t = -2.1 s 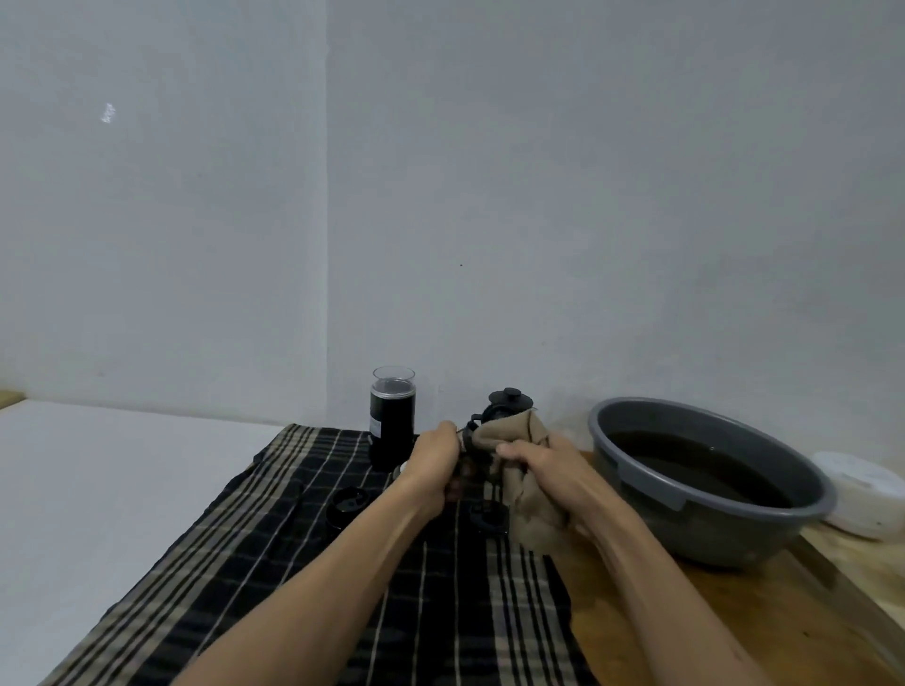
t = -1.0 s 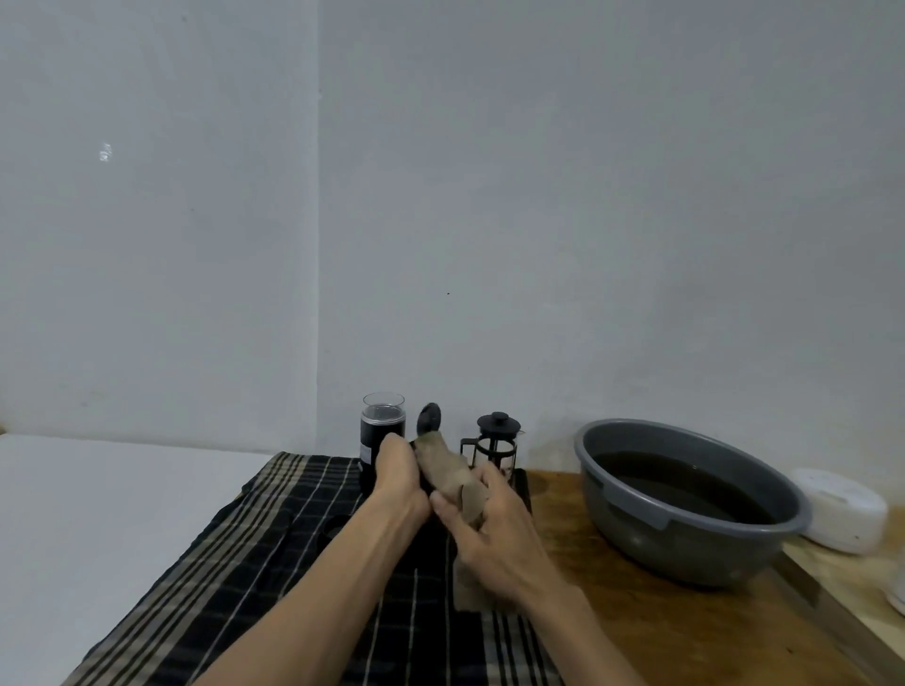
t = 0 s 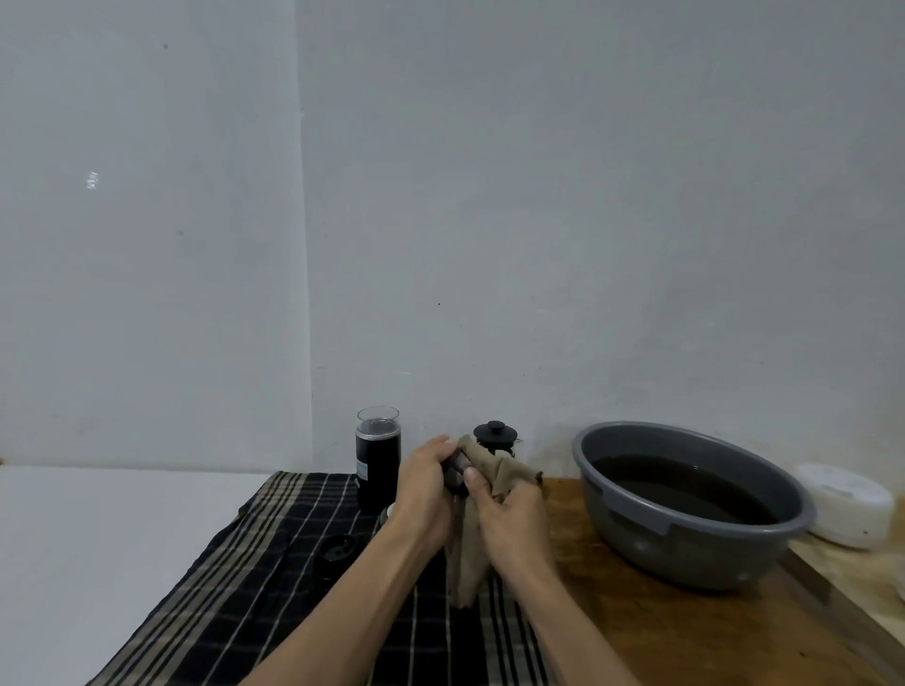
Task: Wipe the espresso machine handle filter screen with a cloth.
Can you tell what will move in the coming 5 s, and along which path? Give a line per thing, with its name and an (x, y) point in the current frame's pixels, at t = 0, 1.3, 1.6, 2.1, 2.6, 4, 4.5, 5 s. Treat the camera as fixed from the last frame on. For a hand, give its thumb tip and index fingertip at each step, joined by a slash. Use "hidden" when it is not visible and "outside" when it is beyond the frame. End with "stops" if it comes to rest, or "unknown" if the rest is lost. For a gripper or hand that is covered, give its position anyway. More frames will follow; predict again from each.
beige wiping cloth: (478, 502) (496, 458) (480, 494) (478, 492) (525, 567) (541, 513) (548, 515) (556, 493)
flat round black lid: (477, 559) (477, 559) (477, 559) (477, 559) (477, 559) (477, 559) (482, 537) (487, 516)
left hand: (457, 452)/(467, 455) (467, 433)/(471, 465) (423, 445)/(447, 486) (428, 435)/(439, 472) (469, 479)/(466, 451) (470, 544)/(436, 532) (496, 575)/(474, 527) (498, 488)/(501, 505)
right hand: (466, 467)/(459, 479) (478, 441)/(470, 471) (476, 450)/(472, 474) (461, 440)/(446, 458) (458, 480)/(449, 513) (565, 437)/(524, 457) (562, 464)/(526, 459) (562, 450)/(534, 444)

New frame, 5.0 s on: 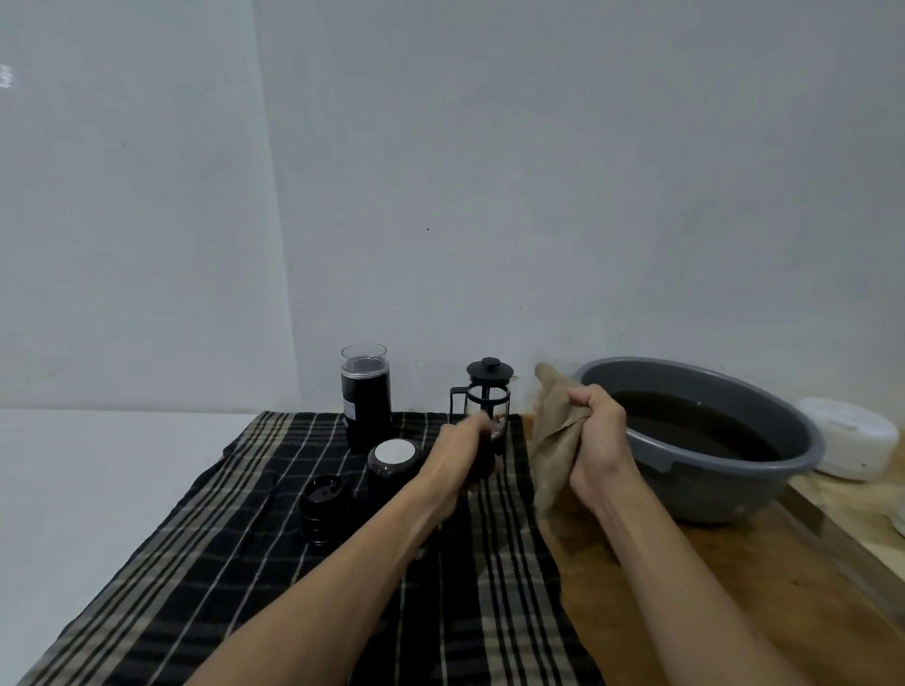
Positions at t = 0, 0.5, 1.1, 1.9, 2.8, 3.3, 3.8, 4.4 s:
beige wiping cloth: (556, 431) (475, 384) (503, 401) (483, 416) (557, 409) (531, 377) (501, 388) (337, 366)
flat round black lid: (482, 455) (482, 435) (482, 408) hidden hidden (478, 523) stops
left hand: (494, 427)/(496, 444) (488, 404)/(516, 389) (448, 389)/(459, 380) (439, 370)/(484, 384) (516, 475)/(488, 470) (456, 348)/(496, 370) (386, 356)/(388, 364) (381, 425)/(372, 399)
right hand: (565, 386)/(533, 380) (486, 376)/(487, 356) (529, 373)/(475, 383) (463, 400)/(467, 403) (579, 345)/(545, 350) (593, 354)/(573, 349) (537, 373)/(517, 368) (352, 368)/(347, 371)

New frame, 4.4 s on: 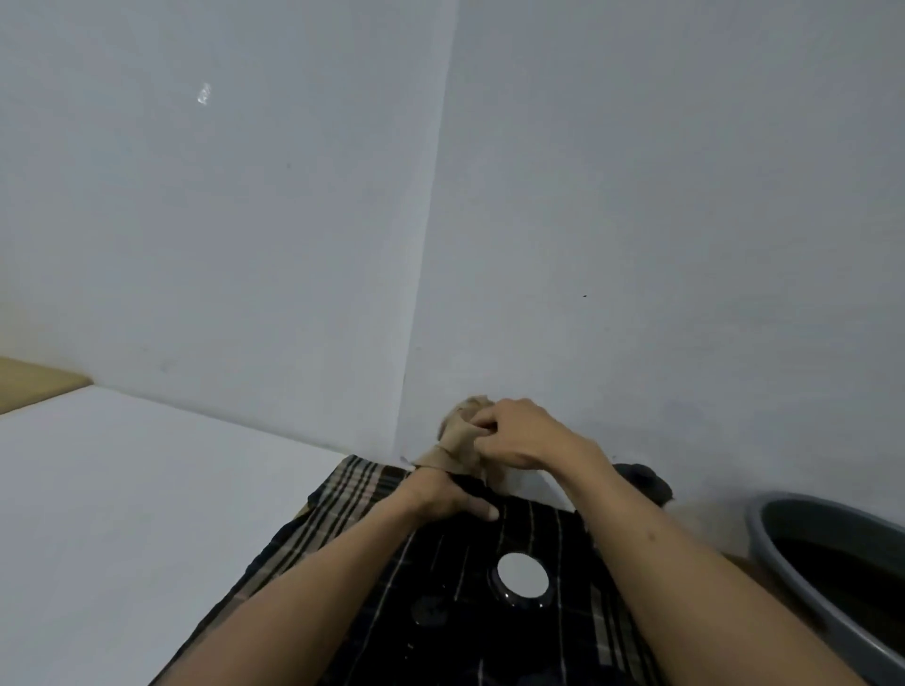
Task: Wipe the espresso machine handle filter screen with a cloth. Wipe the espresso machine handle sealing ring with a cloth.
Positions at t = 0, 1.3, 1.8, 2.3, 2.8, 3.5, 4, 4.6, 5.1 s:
beige wiping cloth: (461, 438) (615, 420) (653, 480) (702, 520) (741, 545) (556, 434) (644, 358) (616, 409) (617, 382)
black cylindrical espresso machine body: (460, 484) (508, 412) (533, 438) (561, 449) (503, 428) (543, 432) (590, 449) (592, 405) (582, 446)
left hand: (495, 520)/(483, 479) (473, 360)/(464, 384) (540, 355)/(521, 399) (580, 397)/(567, 419) (519, 355)/(505, 377) (553, 355)/(556, 387) (585, 321)/(607, 367) (635, 301)/(604, 340) (596, 337)/(592, 361)
right hand: (481, 448)/(469, 446) (529, 450)/(532, 425) (549, 508)/(563, 511) (579, 500)/(565, 485) (815, 472)/(705, 525) (587, 345)/(585, 320) (619, 328)/(584, 373) (619, 391)/(610, 387) (626, 320)/(586, 344)

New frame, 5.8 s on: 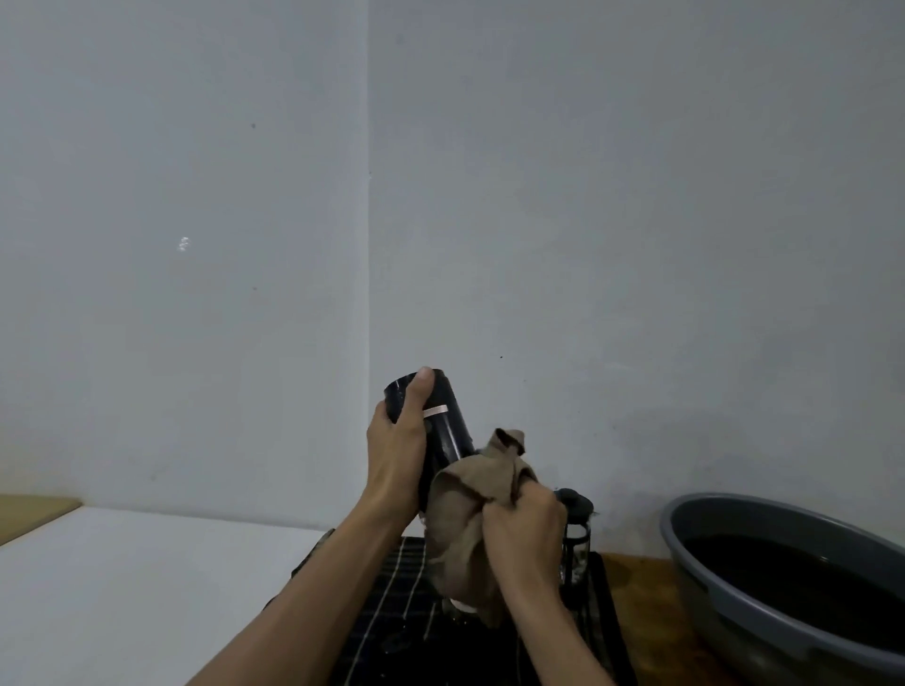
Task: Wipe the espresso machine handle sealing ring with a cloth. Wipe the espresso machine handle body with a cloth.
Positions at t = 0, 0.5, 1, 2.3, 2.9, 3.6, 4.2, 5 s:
beige wiping cloth: (468, 516) (468, 481) (492, 569) (475, 450) (457, 448) (546, 493) (518, 497) (428, 509)
black cylindrical espresso machine body: (437, 446) (426, 429) (435, 462) (447, 501) (452, 526) (466, 481) (422, 477) (392, 460)
left hand: (429, 371)/(434, 394) (418, 355)/(419, 374) (412, 370)/(446, 392) (436, 411)/(472, 425) (494, 478)/(466, 449) (497, 502)/(462, 426) (466, 487)/(428, 440) (377, 396)/(391, 424)
right hand: (500, 493)/(486, 510) (457, 448)/(439, 471) (477, 458)/(422, 509) (469, 416)/(450, 439) (459, 402)/(449, 432) (475, 433)/(476, 425) (485, 417)/(460, 413) (462, 456)/(432, 496)

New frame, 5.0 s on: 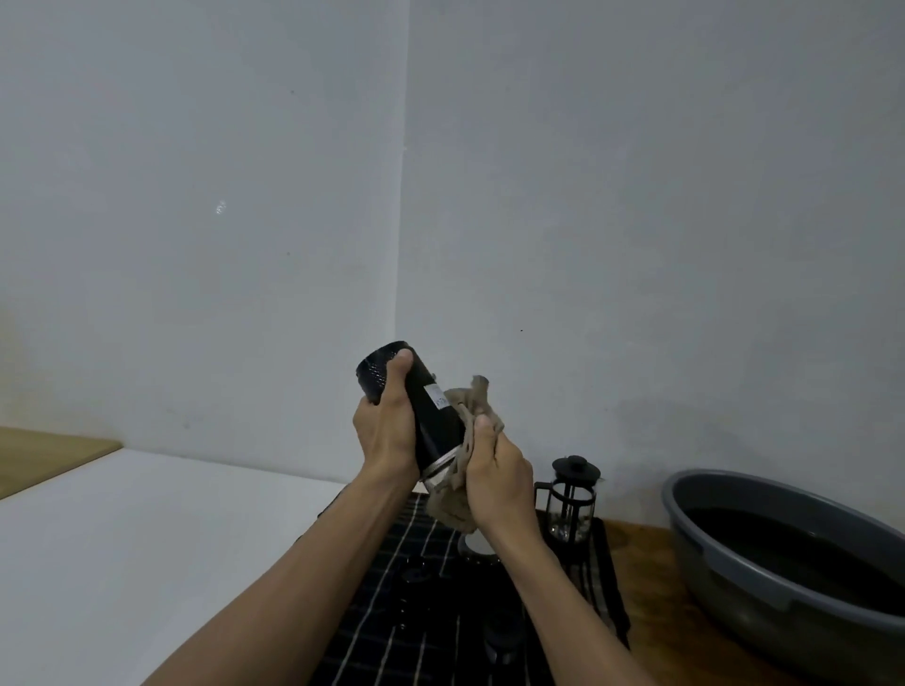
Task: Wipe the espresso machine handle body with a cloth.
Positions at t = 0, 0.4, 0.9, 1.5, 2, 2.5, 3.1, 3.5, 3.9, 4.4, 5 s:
beige wiping cloth: (460, 453) (494, 413) (506, 530) (620, 546) (642, 658) stops
black cylindrical espresso machine body: (423, 414) (418, 413) (437, 437) (439, 460) (465, 476) (496, 456) (468, 477) (458, 475) (426, 471) (372, 476) (382, 489)
flat round black lid: hidden hidden (569, 638) (569, 638) (569, 638) (569, 638) (569, 638) (555, 608) (473, 411) (404, 426) (426, 440)
left hand: (413, 355)/(421, 383) (382, 376)/(409, 400) (415, 391)/(427, 426) (418, 414)/(424, 436) (438, 427)/(448, 448) (465, 410)/(456, 442) (439, 486)/(462, 490) (429, 479)/(449, 485) (395, 471)/(411, 477) (337, 484)/(362, 491) (353, 491)/(375, 497)
right hand: (488, 414)/(458, 448) (496, 417)/(473, 424) (502, 457)/(483, 484) (624, 512)/(616, 515) (558, 555)/(568, 509) (512, 444)/(532, 412) (560, 632)/(552, 589) (549, 637)/(557, 589) (465, 418)/(462, 390) (400, 432)/(401, 406) (424, 361)/(381, 411)

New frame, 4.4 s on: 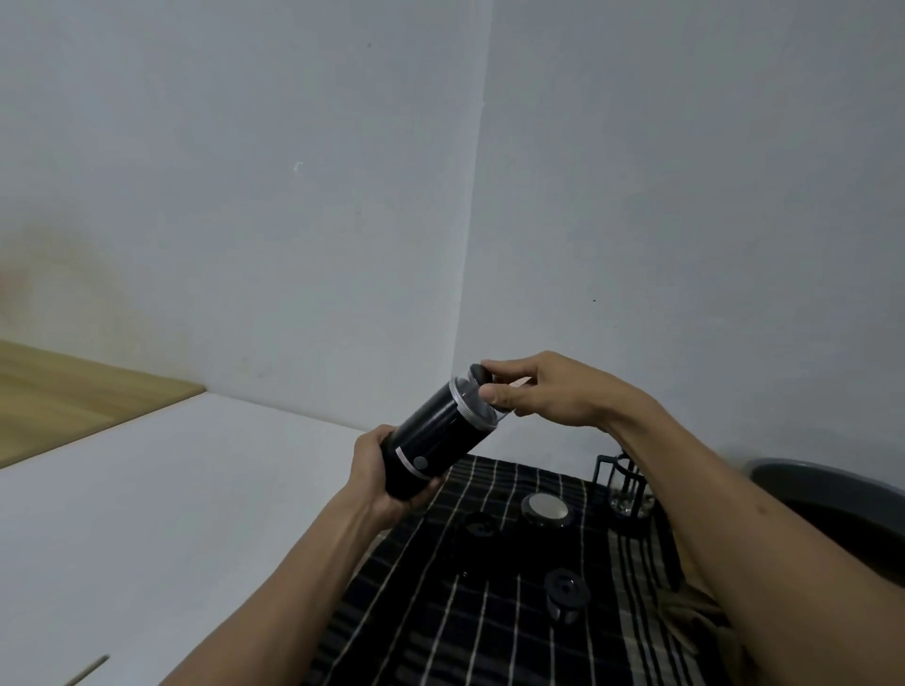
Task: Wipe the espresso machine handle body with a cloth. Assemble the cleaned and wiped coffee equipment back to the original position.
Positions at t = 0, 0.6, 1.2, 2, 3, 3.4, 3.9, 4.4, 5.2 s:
black cylindrical espresso machine body: (443, 433) (454, 445) (408, 440) (417, 431) (429, 406) (419, 420) (421, 439) (412, 435) (406, 427)
small black capsule filter basket: (566, 595) (566, 595) (566, 595) (566, 595) (566, 595) (564, 595) (508, 513) (472, 542) (474, 543)
flat round black lid: (486, 385) (507, 401) (440, 379) (440, 365) (440, 334) (417, 355) (421, 373) (409, 368) (380, 366)
black cup-shaped filter holder: (479, 542) (479, 542) (479, 542) (461, 530) (469, 556) (478, 563) stops
left hand: (410, 437)/(432, 446) (426, 444)/(446, 452) (381, 447)/(402, 448) (388, 430)/(412, 436) (420, 425)/(441, 420) (436, 448)/(435, 444) (447, 468)/(413, 444) (434, 464)/(402, 441) (432, 416)/(423, 418)
right hand: (479, 391)/(477, 367) (504, 323)/(458, 370) (487, 513)/(495, 504) (454, 560)/(468, 503) (471, 595)/(477, 514) (565, 607)/(597, 580) (493, 530)/(515, 514) (459, 565)/(470, 519) (453, 589)/(492, 523)

